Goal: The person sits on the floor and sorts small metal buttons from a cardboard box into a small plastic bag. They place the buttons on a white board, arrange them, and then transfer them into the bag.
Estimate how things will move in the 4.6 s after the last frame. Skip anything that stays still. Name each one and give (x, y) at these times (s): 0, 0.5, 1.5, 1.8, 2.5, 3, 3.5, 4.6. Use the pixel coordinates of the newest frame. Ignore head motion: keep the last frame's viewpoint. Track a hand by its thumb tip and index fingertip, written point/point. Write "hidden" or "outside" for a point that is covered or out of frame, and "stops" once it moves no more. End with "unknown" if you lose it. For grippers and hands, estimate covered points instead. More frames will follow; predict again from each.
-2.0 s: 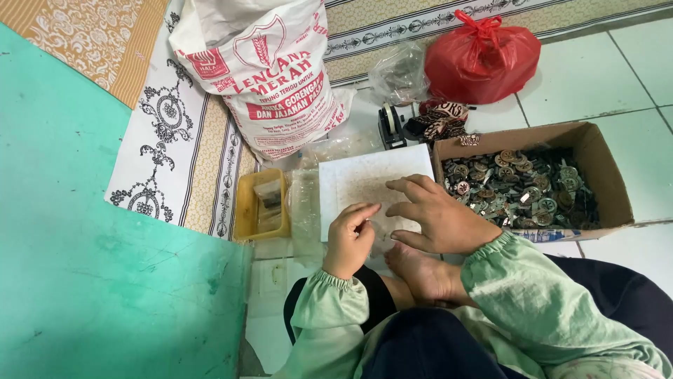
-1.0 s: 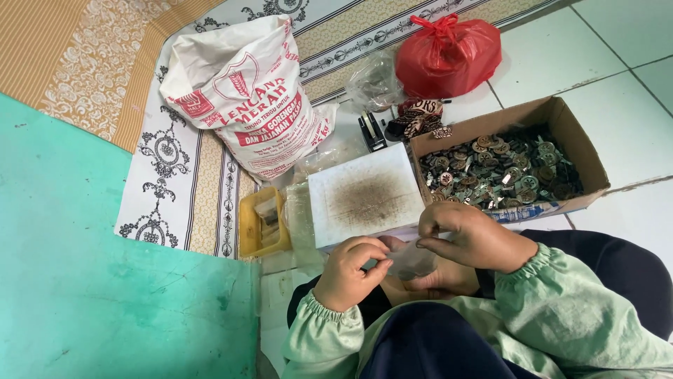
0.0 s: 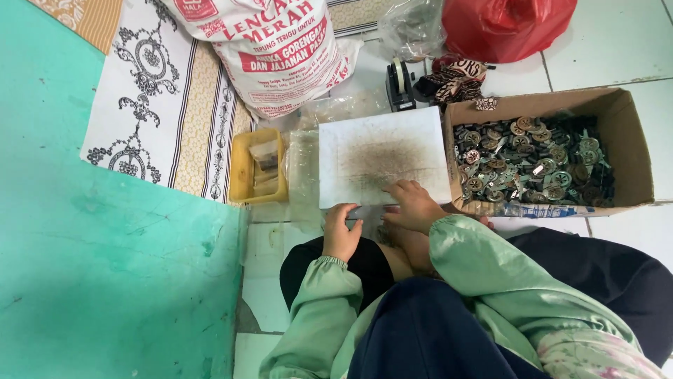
small clear plastic bag with buttons: (370, 218) (382, 210) (409, 142) (410, 148) (410, 159) (407, 160) (399, 151) (405, 150)
left hand: (359, 219)/(354, 205) (366, 217)/(368, 219) (393, 125)/(385, 126) (398, 162)/(397, 157) (407, 214)/(401, 204) (398, 208)/(399, 198) (399, 197)/(392, 187) (403, 198)/(397, 182)
right hand: (384, 219)/(385, 190) (388, 217)/(386, 186) (438, 111)/(432, 106) (442, 150)/(430, 142) (430, 210)/(429, 201) (424, 220)/(422, 191) (401, 170)/(392, 150) (405, 177)/(399, 152)

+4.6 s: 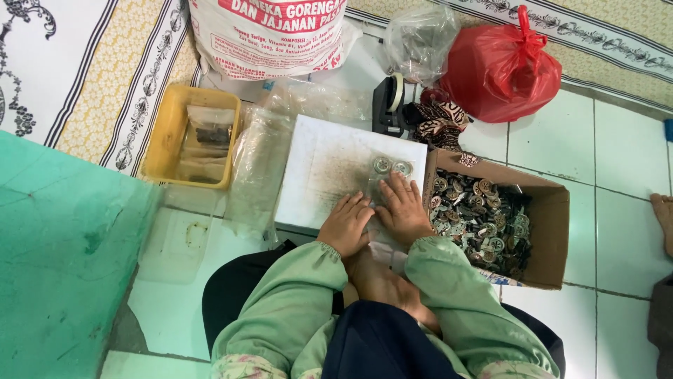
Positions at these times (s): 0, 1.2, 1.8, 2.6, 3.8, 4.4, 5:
small clear plastic bag with buttons: (387, 183) (381, 200) (379, 202) (379, 213) (377, 219) (378, 223) (378, 211)
left hand: (373, 234)/(370, 215) (359, 226)/(362, 199) (367, 235)/(362, 235) (363, 229)/(360, 226) (372, 231)/(370, 228) (378, 255)/(381, 223) (366, 247)/(383, 223)
right hand: (376, 209)/(379, 181) (392, 231)/(400, 237) (380, 247)/(387, 231) (390, 235)/(389, 230) (392, 233)/(390, 231) (389, 229)/(390, 213) (369, 256)/(382, 220)

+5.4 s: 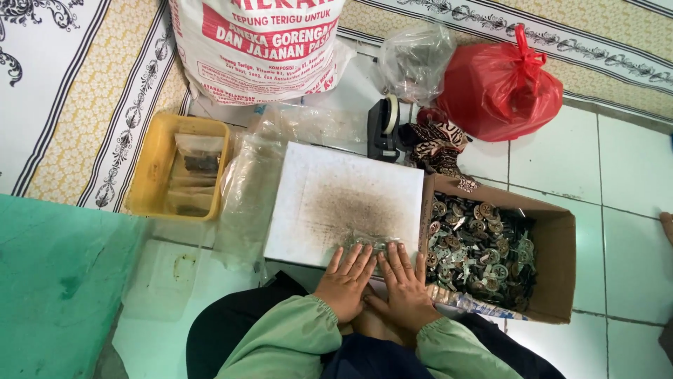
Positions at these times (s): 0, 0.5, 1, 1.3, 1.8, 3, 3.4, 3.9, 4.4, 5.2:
small clear plastic bag with buttons: (374, 245) (368, 244) (369, 240) (371, 244) (374, 248) (376, 247) (378, 246) (369, 254) (378, 256) (375, 274)
strip of clear tape: hidden hidden hidden hidden (391, 152) (402, 166) (380, 251) (384, 248) (386, 247) hidden
left hand: (368, 295)/(376, 257) (369, 302)/(376, 257) (369, 297)/(376, 254) (374, 304)/(377, 256) (375, 307)/(378, 258) (375, 303)/(379, 256) (369, 282)/(381, 252) (363, 280)/(377, 252) (364, 266)/(379, 253) (363, 266)/(375, 261)
right hand: (365, 297)/(379, 252) (401, 143)/(403, 141) (389, 143)/(391, 149) (393, 142)/(393, 146) (394, 157)/(395, 152) (405, 167)/(413, 164) (397, 253)/(402, 244) (391, 255)/(395, 248) (395, 251)/(399, 245) (387, 284)/(392, 263)

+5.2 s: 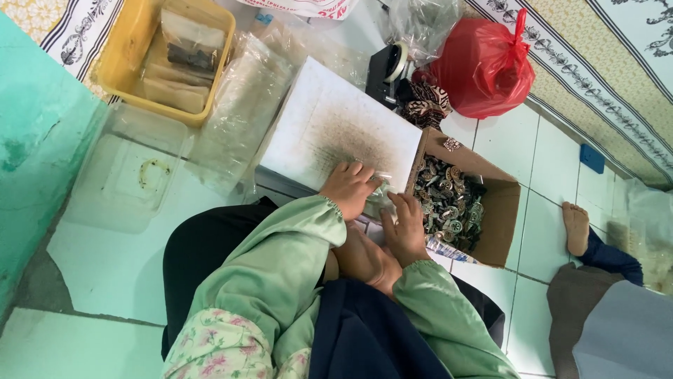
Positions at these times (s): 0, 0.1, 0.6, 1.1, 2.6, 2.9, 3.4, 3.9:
small clear plastic bag with buttons: (380, 195) (381, 192) (382, 187) (370, 171) (189, 57) (182, 51) (194, 54) (194, 54)
left hand: (368, 187)/(377, 186) (368, 187)/(376, 185) (366, 201)/(373, 182) (360, 171)/(361, 170) (140, 53)/(150, 56) (148, 36)/(158, 40) (312, 102)/(303, 74) (362, 238)/(370, 216)
right hand: (382, 210)/(389, 192) (370, 210)/(384, 185) (379, 206)/(381, 195) (379, 176)/(379, 167) (209, 52)/(204, 49) (207, 72)/(209, 67) (335, 203)/(335, 189) (364, 233)/(372, 215)

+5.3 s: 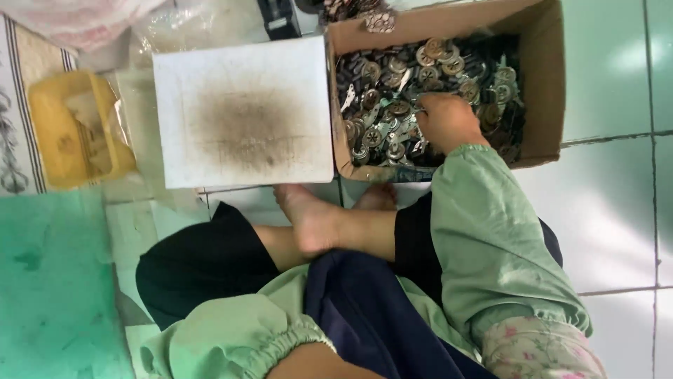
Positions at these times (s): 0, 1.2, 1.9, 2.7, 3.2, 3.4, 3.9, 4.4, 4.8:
small flat metal piece: hidden hidden (310, 135) (333, 125) (301, 130) stops
left hand: (379, 263)/(375, 262) (289, 284)/(322, 285) (286, 159)/(286, 144) (327, 153)/(328, 137) (363, 147)/(360, 141) (364, 149)/(358, 143) (373, 160)/(379, 146) (288, 155)/(281, 138) (294, 162)/(290, 149)
right hand: (421, 113)/(421, 102) (419, 117)/(419, 120) (314, 138)/(310, 134) (335, 134)/(328, 122) (378, 124)/(378, 124) (375, 123)/(380, 125) (395, 133)/(393, 131) (313, 144)/(309, 141) (312, 144)/(309, 134)

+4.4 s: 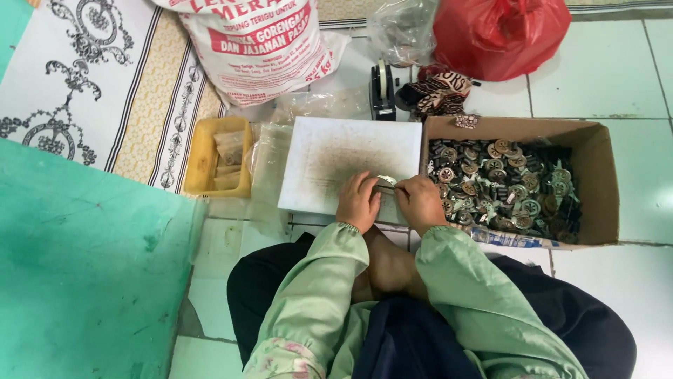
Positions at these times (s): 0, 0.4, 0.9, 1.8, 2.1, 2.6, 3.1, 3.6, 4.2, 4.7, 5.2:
small flat metal piece: hidden hidden hidden hidden hidden hidden hidden hidden (417, 183) (393, 180) (402, 183)
left hand: (378, 193)/(376, 179) (382, 198)/(381, 188) (380, 198)/(381, 183) (381, 198)/(379, 188) (383, 198)/(382, 183) (384, 199)/(384, 183) (470, 221)/(466, 214) (462, 219)/(457, 212) (395, 194)/(399, 179) (383, 197)/(386, 185) (391, 194)/(392, 179)
right hand: (399, 188)/(396, 186) (396, 190)/(395, 182) (399, 186)/(399, 177) (388, 188)/(390, 177) (392, 185)/(391, 177) (449, 187)/(449, 182) (498, 207)/(498, 210) (490, 210)/(491, 213) (431, 190)/(426, 180) (396, 185)/(395, 180) (480, 192)/(473, 187)

